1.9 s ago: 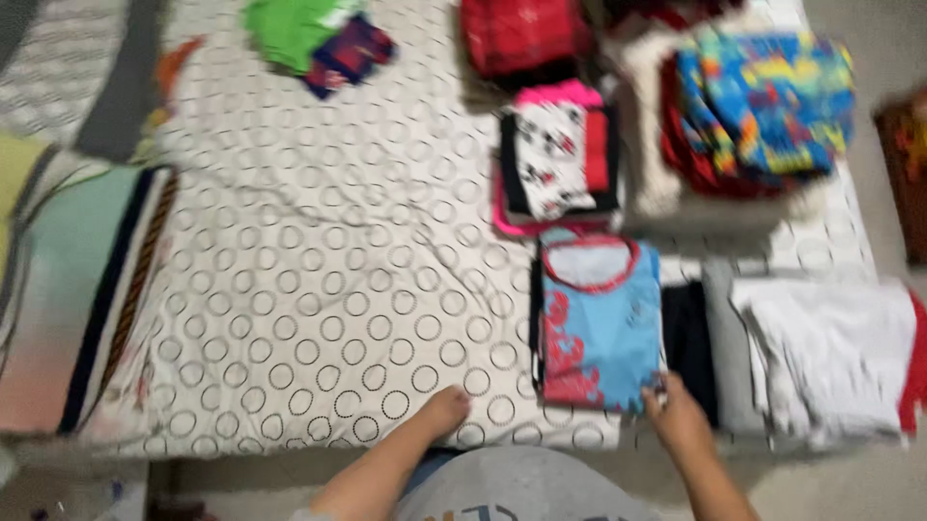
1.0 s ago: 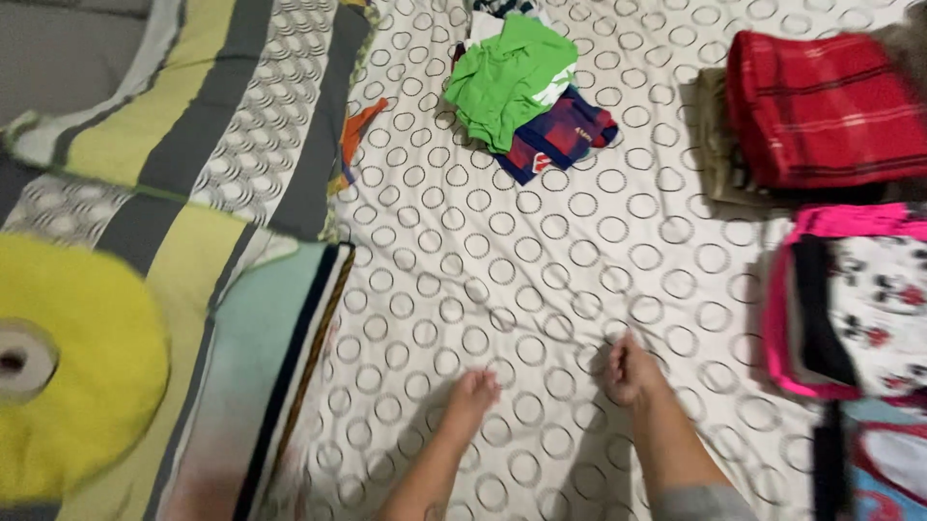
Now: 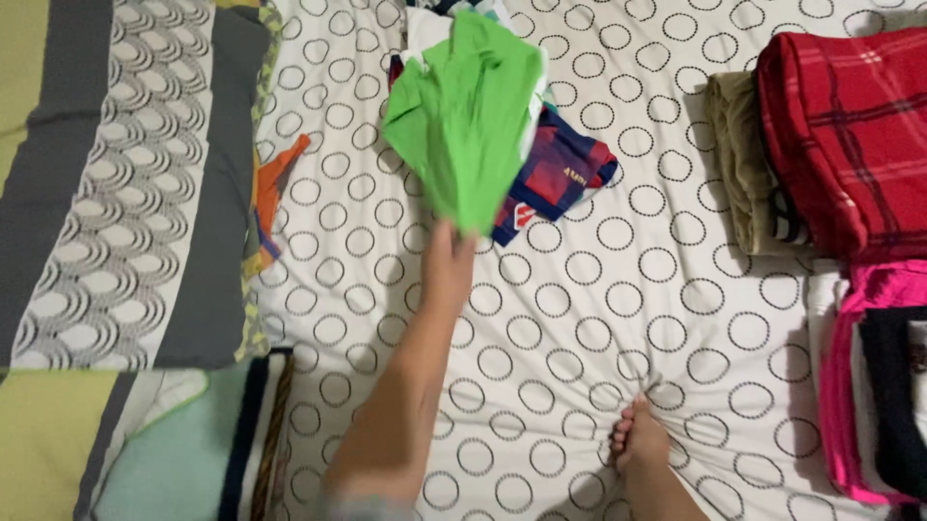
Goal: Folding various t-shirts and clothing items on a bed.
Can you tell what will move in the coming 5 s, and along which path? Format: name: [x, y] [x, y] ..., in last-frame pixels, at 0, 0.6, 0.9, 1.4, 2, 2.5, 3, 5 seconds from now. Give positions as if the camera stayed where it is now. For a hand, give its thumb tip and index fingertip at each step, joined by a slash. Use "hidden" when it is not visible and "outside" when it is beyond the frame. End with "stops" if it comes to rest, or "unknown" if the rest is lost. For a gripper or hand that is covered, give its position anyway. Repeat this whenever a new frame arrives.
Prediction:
green t-shirt with white lettering: [466, 116] outside outside hidden hidden hidden hidden hidden
left hand: [474, 232]/[462, 215] outside outside outside unknown
right hand: [642, 395]/[629, 415] outside outside outside unknown

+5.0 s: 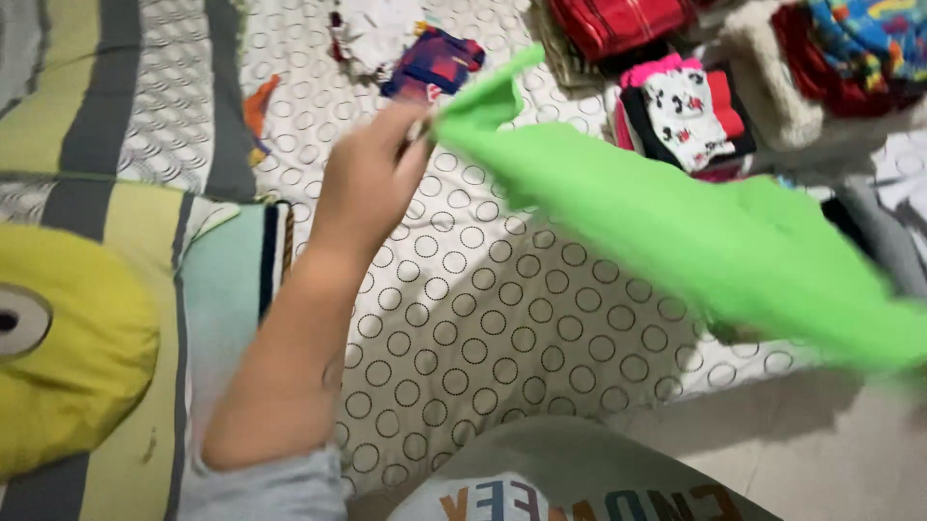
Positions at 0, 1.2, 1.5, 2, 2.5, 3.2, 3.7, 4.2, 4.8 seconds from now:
green t-shirt with white lettering: [688, 239] [477, 270] [465, 178] [499, 233] [492, 284] [513, 329] [509, 326] [504, 303] [517, 330]
left hand: [426, 134]/[425, 120] [372, 354]/[379, 358] [247, 196]/[267, 194] [319, 315]/[321, 332] [386, 389]/[396, 412] [409, 495]/[408, 500] [374, 450]/[378, 452] [376, 376]/[366, 377] [384, 417]/[381, 428]
right hand: [836, 465]/[802, 432] [611, 262]/[608, 272] [653, 109]/[644, 114] [676, 258]/[670, 260] [633, 324]/[640, 317] [661, 396]/[656, 397] [662, 378]/[651, 362] [631, 331]/[636, 336] [650, 344]/[651, 356]

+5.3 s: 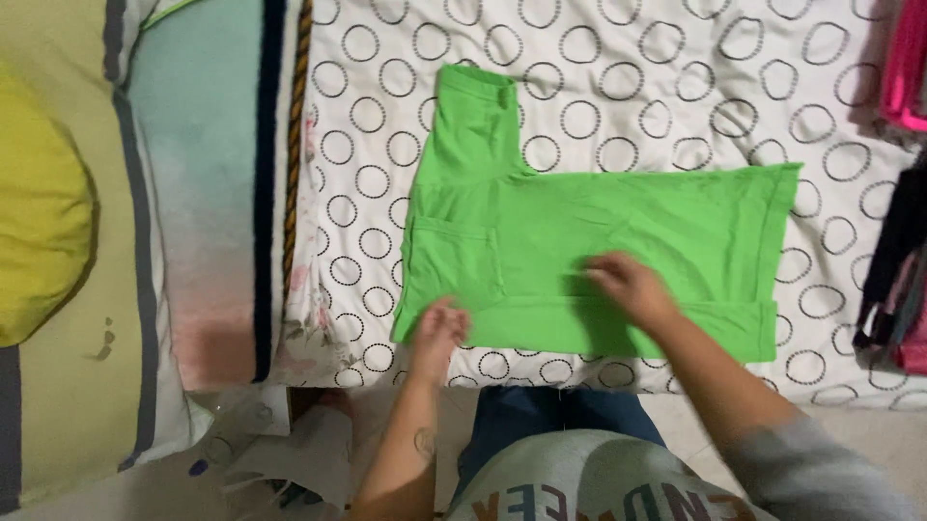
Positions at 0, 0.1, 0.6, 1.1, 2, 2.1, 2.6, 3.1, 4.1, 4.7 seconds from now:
green t-shirt with white lettering: [587, 253] [598, 254] [593, 248] [603, 237] [603, 269] [611, 260] [605, 288] [608, 301] [618, 292] [606, 298]
left hand: [453, 312]/[454, 299] [400, 311]/[416, 306] [395, 258]/[436, 265] [394, 257]/[392, 252] [433, 110]/[429, 109] [404, 158]/[421, 159] [427, 306]/[426, 305] [413, 304]/[412, 310] [452, 249]/[416, 216] [446, 347]/[448, 331]
right hand: [592, 276]/[592, 264] [529, 258]/[532, 245] [488, 315]/[477, 302] [567, 258]/[555, 251] [823, 168]/[790, 176] [840, 184]/[816, 200] [788, 271]/[807, 264] [789, 266]/[820, 263] [776, 257]/[828, 226] [496, 355]/[470, 330]

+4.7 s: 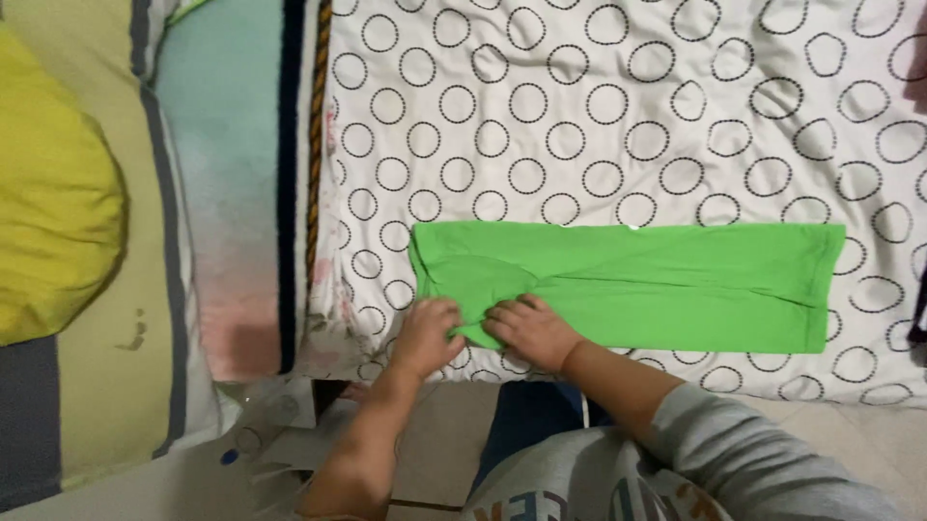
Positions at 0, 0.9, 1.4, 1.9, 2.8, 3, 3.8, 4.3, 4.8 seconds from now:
green t-shirt with white lettering: [623, 287] [628, 283] [555, 297] [504, 280] [498, 269] [500, 272] [664, 342] outside outside
left hand: [459, 338]/[461, 322] [542, 270]/[512, 227] [434, 353]/[405, 333] [411, 338]/[406, 326] [436, 252]/[400, 232] [425, 309]/[417, 311] [546, 364]/[633, 361] outside outside
right hand: [510, 346]/[483, 320] [803, 271]/[862, 273] [643, 321]/[665, 271] [422, 301]/[432, 263] [585, 213]/[575, 220] [509, 349]/[479, 300] [818, 383]/[735, 357] outside outside

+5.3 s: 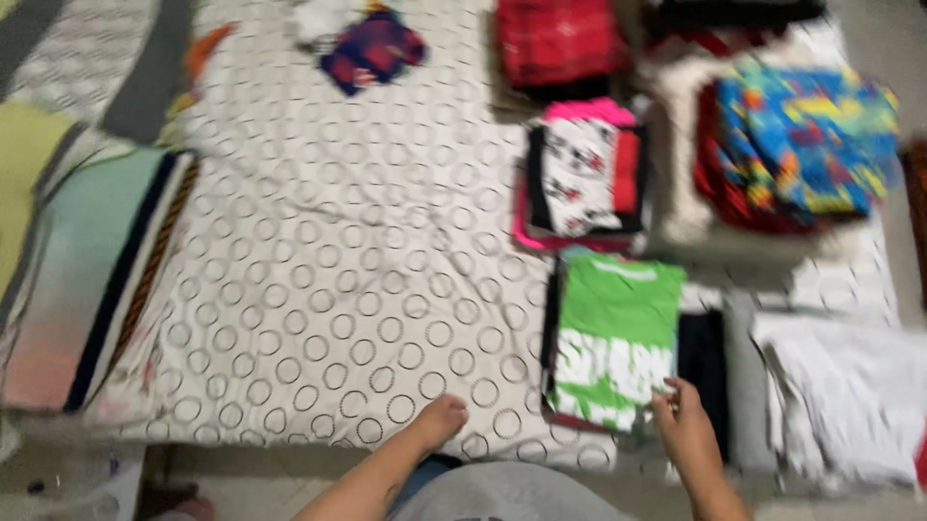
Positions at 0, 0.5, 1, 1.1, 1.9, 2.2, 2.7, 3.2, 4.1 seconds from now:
white t-shirt with cartoon print: [326, 17] [326, 17] [326, 17] [326, 17] [283, 211] [242, 250] [282, 368] [240, 325] [145, 285]
left hand: [468, 414]/[465, 405] [371, 326]/[375, 324] [334, 82]/[333, 77] [337, 73]/[334, 68] [302, 316]/[306, 310] [290, 364]/[286, 358] [264, 363]/[271, 356] [4, 305]/[17, 290] outside
right hand: [655, 397]/[669, 380] [436, 265]/[457, 265] [413, 259]/[448, 251] [417, 258]/[453, 246] [417, 249]/[443, 258] [309, 350]/[282, 318] [295, 374]/[303, 354] [450, 247]/[455, 237] [311, 356]/[313, 326]

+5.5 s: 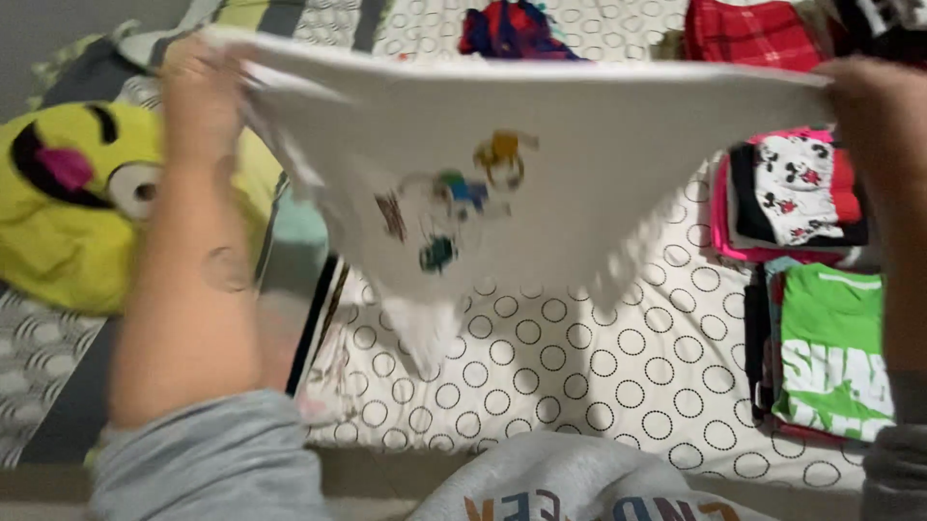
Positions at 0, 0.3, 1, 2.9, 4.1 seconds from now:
white t-shirt with cartoon print: [478, 181] [512, 158] [536, 302] [552, 174] [539, 357]
left hand: [240, 49]/[237, 60] [269, 184]/[270, 167] [432, 396]/[419, 392] [356, 183]/[345, 186] [388, 429]/[376, 444]

